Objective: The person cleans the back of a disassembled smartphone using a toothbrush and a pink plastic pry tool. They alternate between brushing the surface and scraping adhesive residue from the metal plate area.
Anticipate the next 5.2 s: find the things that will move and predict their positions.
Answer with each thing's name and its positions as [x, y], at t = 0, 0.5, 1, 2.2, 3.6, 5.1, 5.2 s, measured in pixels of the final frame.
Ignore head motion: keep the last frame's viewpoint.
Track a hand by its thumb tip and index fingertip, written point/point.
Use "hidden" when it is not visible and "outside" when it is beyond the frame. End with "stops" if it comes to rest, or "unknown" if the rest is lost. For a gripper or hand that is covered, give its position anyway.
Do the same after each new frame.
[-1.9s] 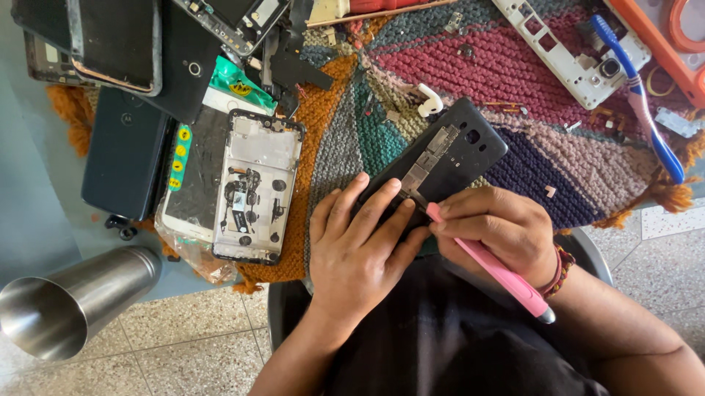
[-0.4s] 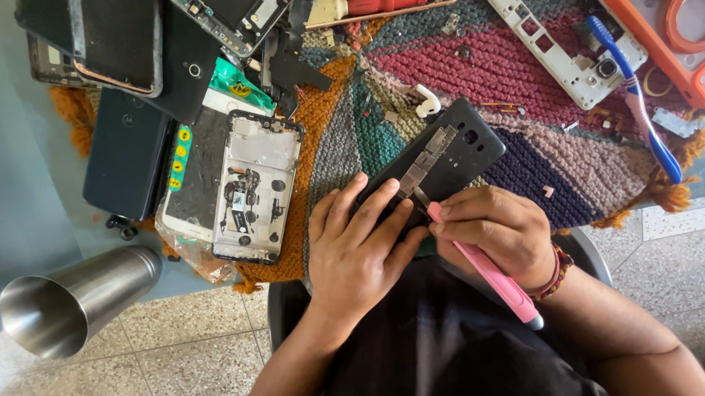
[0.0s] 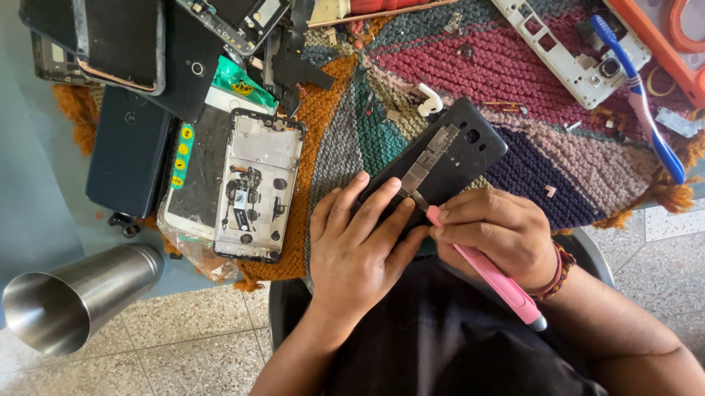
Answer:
pink utility knife: [484, 266] [484, 262] [487, 254] [491, 260] [605, 116] stops
blue and pink toothbrush: [638, 100] [638, 100] [638, 100] [638, 100] [639, 110] [498, 216] [498, 216]
right hand: [432, 227]/[443, 228] [432, 225]/[443, 225] [435, 217]/[445, 216] [433, 224]/[443, 221] [643, 155]/[670, 136] [500, 235]/[481, 205] [499, 236]/[479, 205]

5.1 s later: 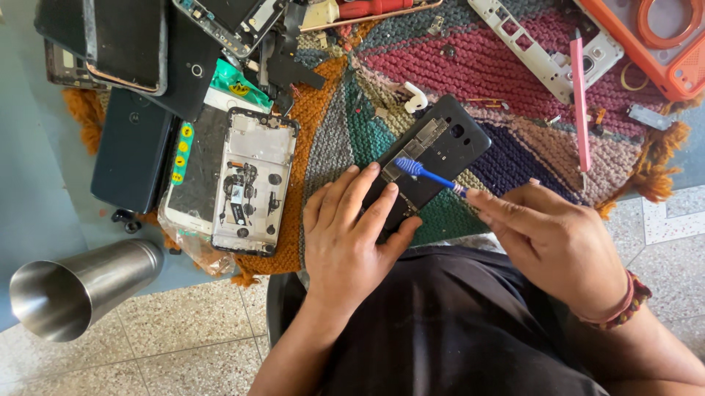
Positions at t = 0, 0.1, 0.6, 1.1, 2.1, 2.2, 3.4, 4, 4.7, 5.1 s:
blue and pink toothbrush: [480, 199] [480, 199] [463, 207] [467, 200] [473, 196] [465, 206] [492, 177] [484, 193] [469, 206] [492, 182]
right hand: [489, 224]/[469, 194] [488, 225]/[467, 194] [480, 227]/[457, 201] [484, 218]/[463, 194] [491, 218]/[468, 191] [489, 220]/[465, 195] [491, 213]/[473, 185] [493, 221]/[472, 192] [489, 219]/[469, 193] [494, 213]/[477, 184]

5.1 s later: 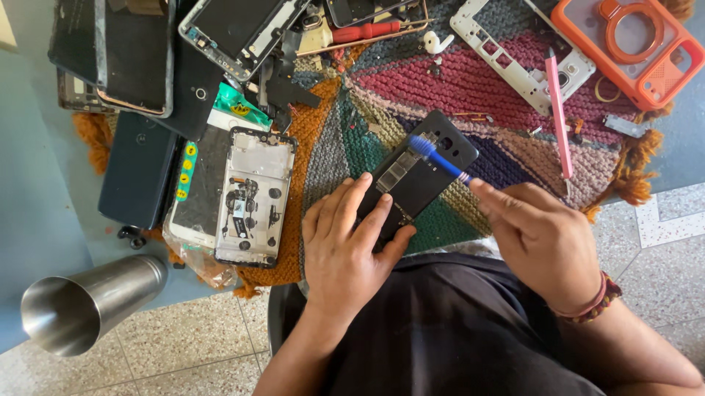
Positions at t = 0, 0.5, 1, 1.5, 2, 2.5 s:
blue and pink toothbrush: [479, 188] [466, 204] [507, 157] [473, 162] stops
steel tumbler: [93, 304] [93, 304] [93, 304] [93, 304] [93, 304] [79, 328]
left hand: [410, 228]/[386, 196] [410, 227]/[386, 195] [409, 225]/[385, 194] [352, 268]/[326, 252] [146, 288]/[23, 377] [154, 278]/[34, 350]
right hand: [484, 218]/[466, 192] [476, 225]/[458, 201] [501, 193]/[510, 156] [492, 197]/[502, 163] [512, 197]/[526, 174] [504, 213]/[517, 195]

